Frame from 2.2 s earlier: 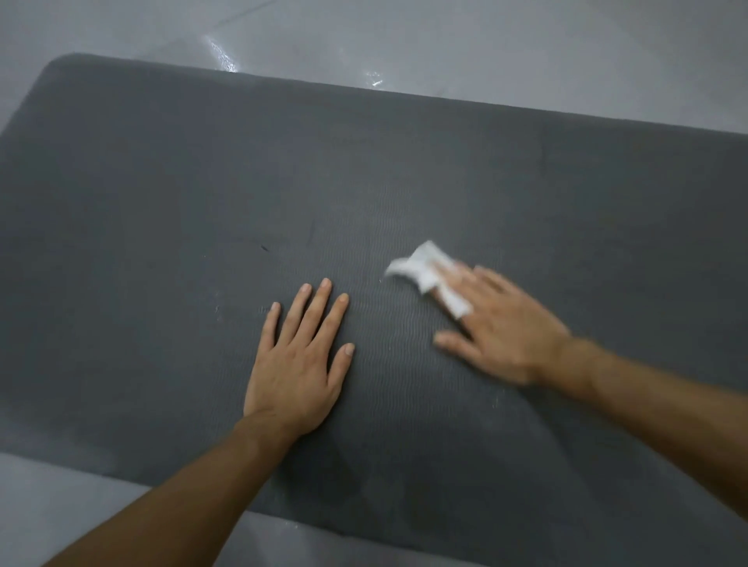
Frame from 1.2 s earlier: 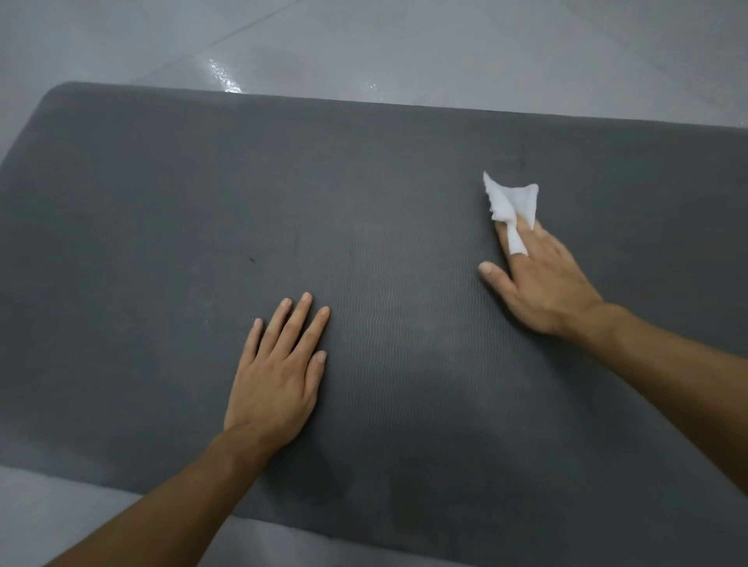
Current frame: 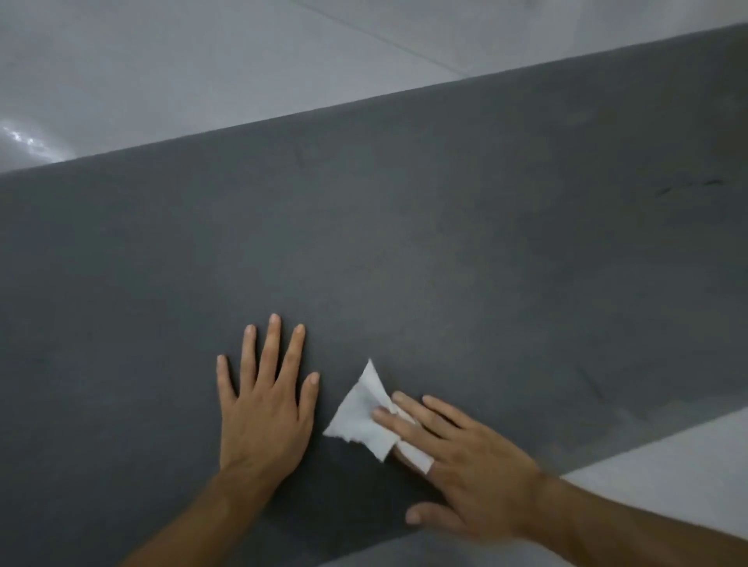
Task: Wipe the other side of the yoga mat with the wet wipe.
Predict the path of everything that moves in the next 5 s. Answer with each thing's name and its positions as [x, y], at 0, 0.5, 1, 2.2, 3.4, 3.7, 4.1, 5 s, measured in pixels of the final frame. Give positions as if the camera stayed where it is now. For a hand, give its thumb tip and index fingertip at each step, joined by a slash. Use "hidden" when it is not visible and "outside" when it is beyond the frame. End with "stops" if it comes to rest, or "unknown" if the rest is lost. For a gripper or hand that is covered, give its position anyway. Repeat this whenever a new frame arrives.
white wet wipe: [367, 416] [552, 259] [461, 398] [540, 337] [385, 174] [338, 154] [304, 119] [304, 171]
left hand: [307, 373]/[293, 329] [360, 350]/[353, 305] [360, 349]/[352, 302] [360, 348]/[352, 301] [255, 241]/[235, 202] [251, 243]/[224, 201] [242, 236]/[207, 202] [211, 262]/[194, 219]
right hand: [404, 506]/[393, 430] [522, 319]/[545, 268] [485, 481]/[482, 405] [498, 407]/[530, 349] [383, 224]/[389, 175] [331, 200]/[343, 153] [308, 160]/[309, 122] [293, 215]/[312, 176]

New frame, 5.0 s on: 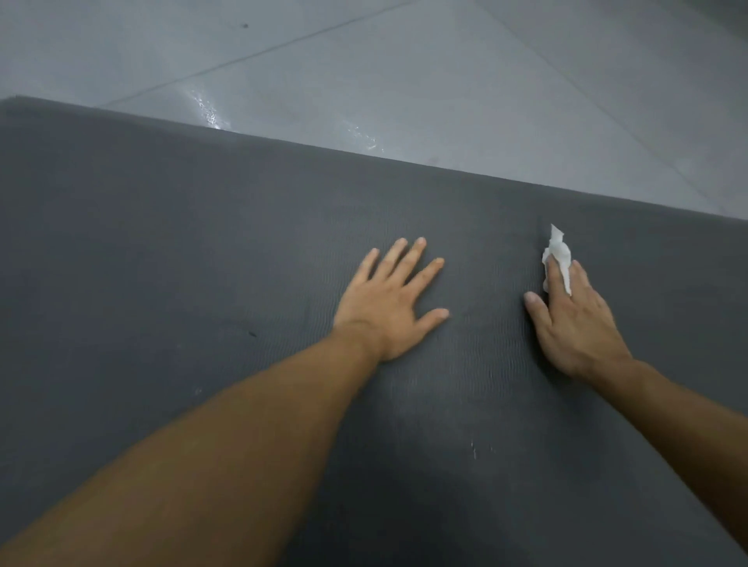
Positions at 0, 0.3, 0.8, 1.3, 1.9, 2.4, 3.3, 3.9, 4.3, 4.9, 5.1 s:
white wet wipe: [557, 253] [402, 331] [454, 290] [338, 538] [405, 550] [493, 367] [359, 317] [310, 426] [197, 335] [323, 491] [170, 407]
left hand: [443, 306]/[435, 254] [259, 343]/[256, 290] [232, 374]/[216, 322] [257, 405]/[249, 346] [270, 409]/[260, 346] [271, 412]/[265, 351] [273, 431]/[266, 370] [344, 507]/[342, 429] [207, 372]/[186, 317] outside/[319, 502] [167, 469]/[163, 400]
right hand: [530, 291]/[553, 257] [397, 400]/[406, 330] [436, 341]/[454, 292] outside/[363, 533] outside/[427, 548] [485, 434]/[491, 364] [334, 401]/[356, 320] [371, 470]/[352, 442] [366, 435]/[362, 371] [355, 434]/[360, 367] [354, 431]/[359, 367]

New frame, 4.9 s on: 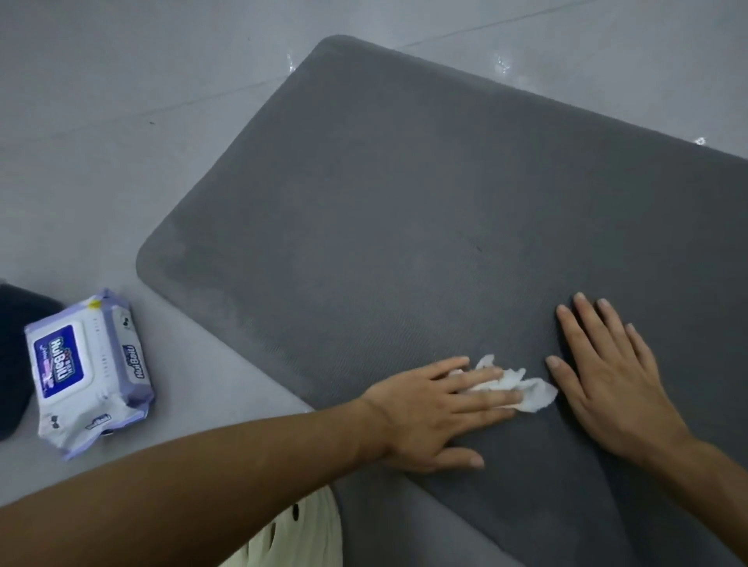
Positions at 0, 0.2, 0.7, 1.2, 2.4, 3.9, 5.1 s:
white wet wipe: [514, 388] [411, 277] [503, 413] [399, 277] [489, 163] [345, 219] [254, 285]
left hand: [475, 451]/[505, 397] [403, 318]/[401, 273] [475, 501]/[503, 431] [388, 307]/[377, 259] [486, 189]/[486, 159] [320, 243]/[338, 223] [268, 350]/[257, 298]
right hand: [556, 356]/[566, 307] [556, 353]/[567, 306] [556, 354]/[570, 309] [554, 350]/[569, 307] [615, 263]/[647, 231] [449, 292]/[470, 260] [400, 338]/[418, 293]

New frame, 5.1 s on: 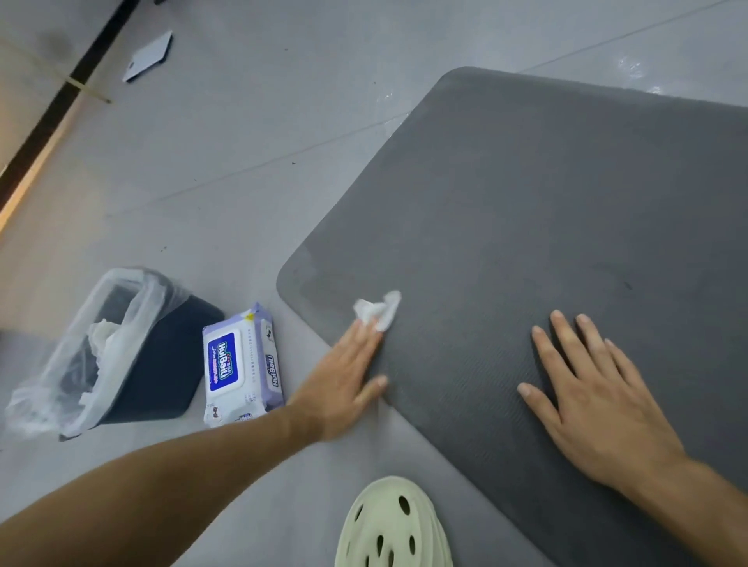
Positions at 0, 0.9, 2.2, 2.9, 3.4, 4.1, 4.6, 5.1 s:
white wet wipe: [378, 311] [427, 293] [449, 222] [690, 285] outside [586, 212] [706, 278] [572, 193]
left hand: [388, 375]/[378, 323] [439, 367]/[429, 311] [459, 263]/[438, 232] [669, 340]/[653, 286] outside/[743, 315] [608, 271]/[579, 229] [689, 322]/[667, 278] [588, 251]/[557, 211]
right hand: [528, 382]/[548, 333] [565, 389]/[583, 338] outside outside outside outside outside outside

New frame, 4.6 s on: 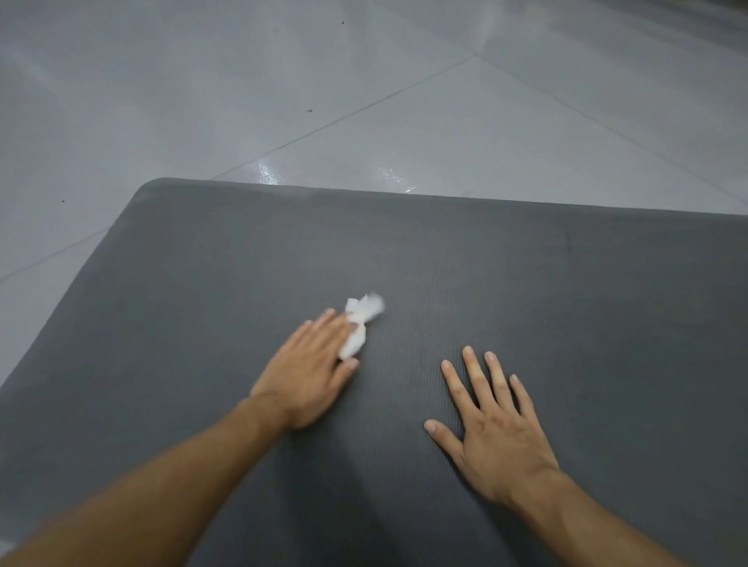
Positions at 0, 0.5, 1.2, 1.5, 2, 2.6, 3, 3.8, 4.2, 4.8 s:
white wet wipe: [360, 318] [259, 280] [214, 248] [297, 219] [300, 192] [358, 199] [241, 194] [228, 189] [349, 233] [310, 259]
left hand: [354, 357]/[348, 322] [282, 325]/[262, 293] [219, 278]/[212, 261] [316, 249]/[306, 225] [298, 203]/[291, 186] [347, 223]/[357, 197] [243, 207]/[243, 198] [228, 200]/[234, 190] [340, 265]/[349, 237] [335, 297]/[324, 274]
right hand: [433, 417]/[453, 372] [424, 376]/[441, 337] [356, 276]/[380, 243] [356, 275]/[379, 239] [357, 275]/[378, 240] [355, 275]/[377, 239] [355, 276]/[377, 239] [357, 277]/[378, 239] [354, 278]/[377, 239] [389, 348]/[423, 300]

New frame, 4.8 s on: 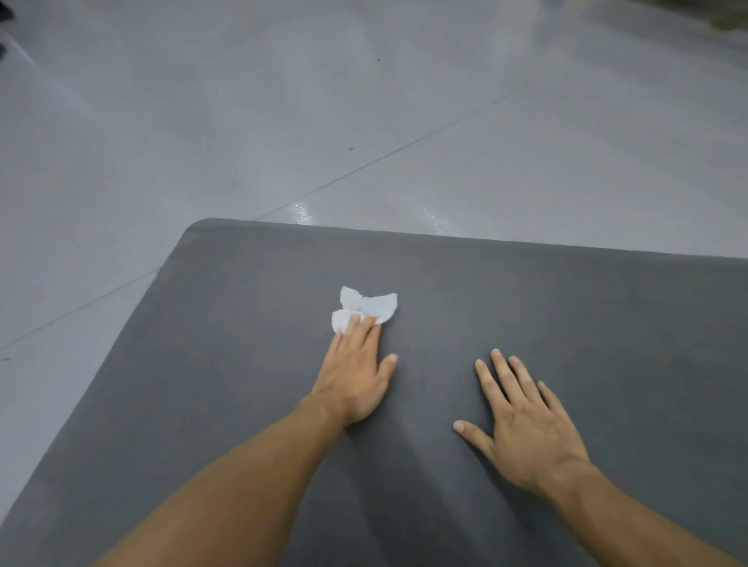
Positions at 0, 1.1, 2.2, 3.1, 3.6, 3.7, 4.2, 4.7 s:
white wet wipe: [363, 309] [476, 394] [409, 392] [343, 375] [514, 511] [551, 549] [438, 359] [610, 538]
left hand: [392, 351]/[375, 322] [494, 470]/[488, 416] [389, 452]/[386, 413] [327, 417]/[312, 381] outside/[526, 556] outside [453, 422]/[426, 368] outside/[592, 542]
right hand: [460, 416]/[484, 356] [522, 457]/[533, 397] [548, 457]/[546, 403] [552, 464]/[545, 406] [553, 465]/[545, 408] [561, 469]/[552, 412] [658, 489]/[679, 443] [673, 497]/[696, 451]

